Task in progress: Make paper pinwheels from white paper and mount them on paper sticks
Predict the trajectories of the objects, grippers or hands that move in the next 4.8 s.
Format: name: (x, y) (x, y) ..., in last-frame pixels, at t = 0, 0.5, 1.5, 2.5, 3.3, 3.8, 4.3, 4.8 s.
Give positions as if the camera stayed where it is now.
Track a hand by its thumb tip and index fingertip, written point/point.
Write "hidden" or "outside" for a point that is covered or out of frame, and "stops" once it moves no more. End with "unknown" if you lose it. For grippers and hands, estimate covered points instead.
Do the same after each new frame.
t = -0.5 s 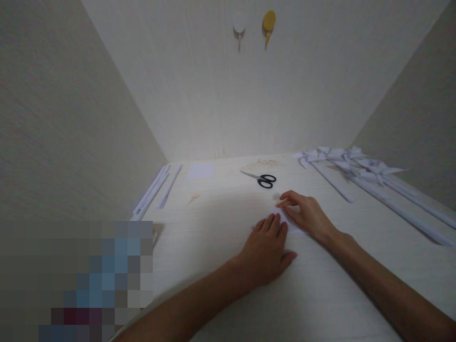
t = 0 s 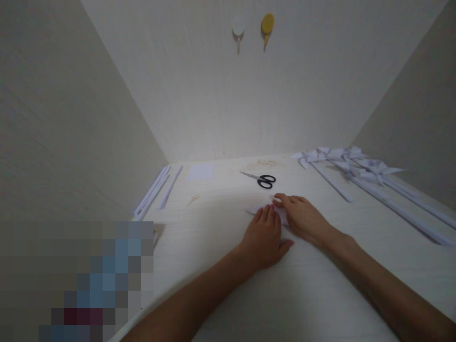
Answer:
white paper square: (280, 216) (278, 215) (271, 212) (265, 205) (266, 204) (263, 204) stops
left hand: (294, 243)/(280, 214) (297, 246)/(280, 210) (286, 262)/(274, 221) (275, 239)/(257, 210) (273, 238)/(262, 215) (273, 239)/(261, 213) (271, 238)/(248, 214) (263, 236)/(245, 214)
right hand: (288, 210)/(274, 200) (284, 207)/(277, 192) (282, 206)/(277, 196) (269, 225)/(270, 210) (277, 219)/(273, 205) (272, 222)/(262, 211) (279, 216)/(277, 204) (282, 213)/(283, 209)

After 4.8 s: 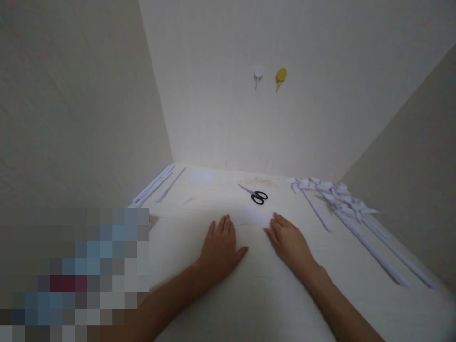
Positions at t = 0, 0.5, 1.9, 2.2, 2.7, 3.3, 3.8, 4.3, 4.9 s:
white paper square: (252, 218) (247, 220) (247, 215) (241, 225) (239, 222) (240, 219) (245, 216) (270, 217) (262, 220)
left hand: (246, 245)/(234, 223) (246, 245)/(234, 220) (228, 212)/(226, 206) (231, 215)/(229, 221) (224, 208)/(225, 217) (250, 230)/(245, 236) (226, 206)/(226, 217) (249, 228)/(249, 236) (254, 238)/(250, 249)
right hand: (268, 228)/(269, 225) (266, 230)/(263, 226) (264, 230)/(261, 233) (252, 247)/(246, 248) (250, 249)/(246, 251) (253, 245)/(248, 248) (266, 231)/(261, 230) (253, 229)/(243, 229) (287, 206)/(273, 209)

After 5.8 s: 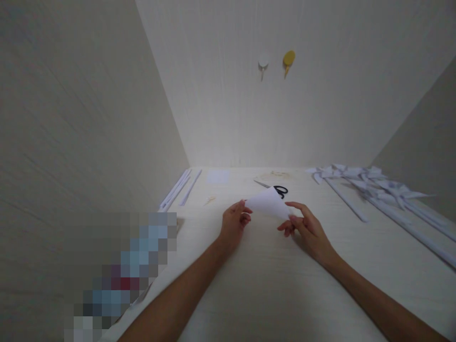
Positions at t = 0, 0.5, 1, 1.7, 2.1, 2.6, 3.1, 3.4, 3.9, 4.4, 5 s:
white paper square: (269, 204) (258, 212) (275, 237) (273, 232) (274, 234) (277, 240) (273, 237) (268, 234) (267, 228) (264, 233) (263, 233)
left hand: (246, 201)/(249, 206) (244, 203)/(242, 215) (262, 218)/(259, 227) (263, 216)/(260, 225) (262, 213)/(257, 221) (264, 212)/(267, 224) (264, 219)/(266, 221) (261, 213)/(260, 216) (260, 212)/(259, 212) (259, 213)/(258, 213) (264, 218)/(263, 216)
right hand: (289, 215)/(285, 206) (287, 229)/(276, 220) (279, 238)/(275, 232) (283, 223)/(284, 230) (281, 224)/(286, 233) (279, 233)/(293, 238) (285, 216)/(289, 225) (287, 230)/(272, 223) (279, 244)/(268, 239) (279, 247)/(261, 240) (276, 252)/(268, 251)

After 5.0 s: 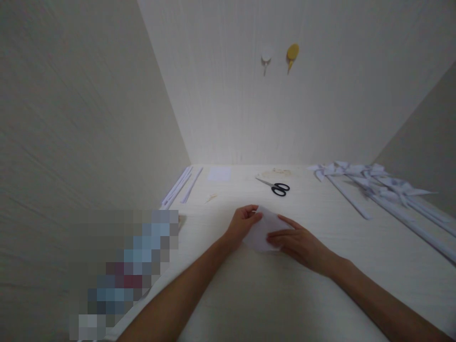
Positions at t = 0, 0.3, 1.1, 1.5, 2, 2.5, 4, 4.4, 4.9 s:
white paper square: (265, 230) (265, 233) (275, 232) (275, 236) (273, 242) (274, 248) (274, 245) (274, 242) (277, 246)
left hand: (266, 215)/(265, 213) (271, 222)/(271, 220) (277, 243)/(279, 223) (276, 242)/(273, 246) (275, 240)/(270, 244) (273, 248)/(271, 249) (277, 240)/(273, 243) (278, 244)/(281, 242) (281, 240)/(262, 237)
right hand: (279, 248)/(270, 247) (276, 240)/(275, 241) (279, 226)/(283, 232) (278, 231)/(278, 236) (275, 234)/(281, 238) (275, 237)/(287, 242) (274, 234)/(284, 237) (276, 229)/(285, 234) (276, 233)/(284, 234)

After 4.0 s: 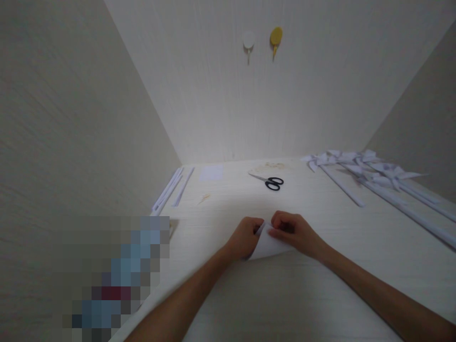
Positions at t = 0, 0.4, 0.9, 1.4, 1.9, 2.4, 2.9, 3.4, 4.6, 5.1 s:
left hand: (271, 237)/(268, 241) (273, 242)/(276, 239) (276, 237)/(257, 236) (275, 235)/(261, 239) stops

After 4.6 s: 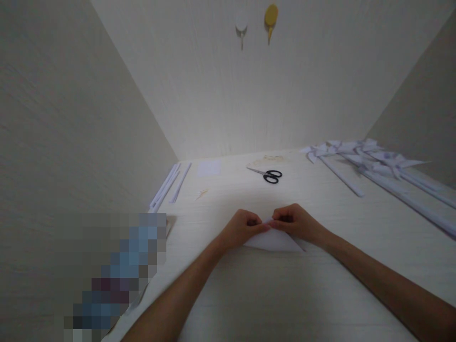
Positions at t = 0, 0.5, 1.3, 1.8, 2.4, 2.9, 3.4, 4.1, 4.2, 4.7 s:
white paper square: (274, 239) (274, 240) (274, 240) (274, 239) (274, 239) (274, 239) (278, 231) (274, 230) (274, 233) (276, 236)
left hand: (272, 226)/(259, 236) (272, 226)/(260, 235) (272, 227)/(260, 235) (273, 227)/(260, 234) (272, 227)/(259, 235) (273, 226)/(260, 235) (271, 227)/(276, 224) (266, 216)/(267, 215) (269, 217)/(268, 220) (272, 223)/(268, 228)
right hand: (269, 224)/(278, 231) (269, 224)/(277, 231) (269, 224)/(276, 231) (268, 223)/(274, 229) (269, 223)/(275, 230) (269, 218)/(273, 223) (275, 214)/(278, 219) (271, 211)/(275, 217) (270, 214)/(273, 220) (274, 218)/(275, 220)

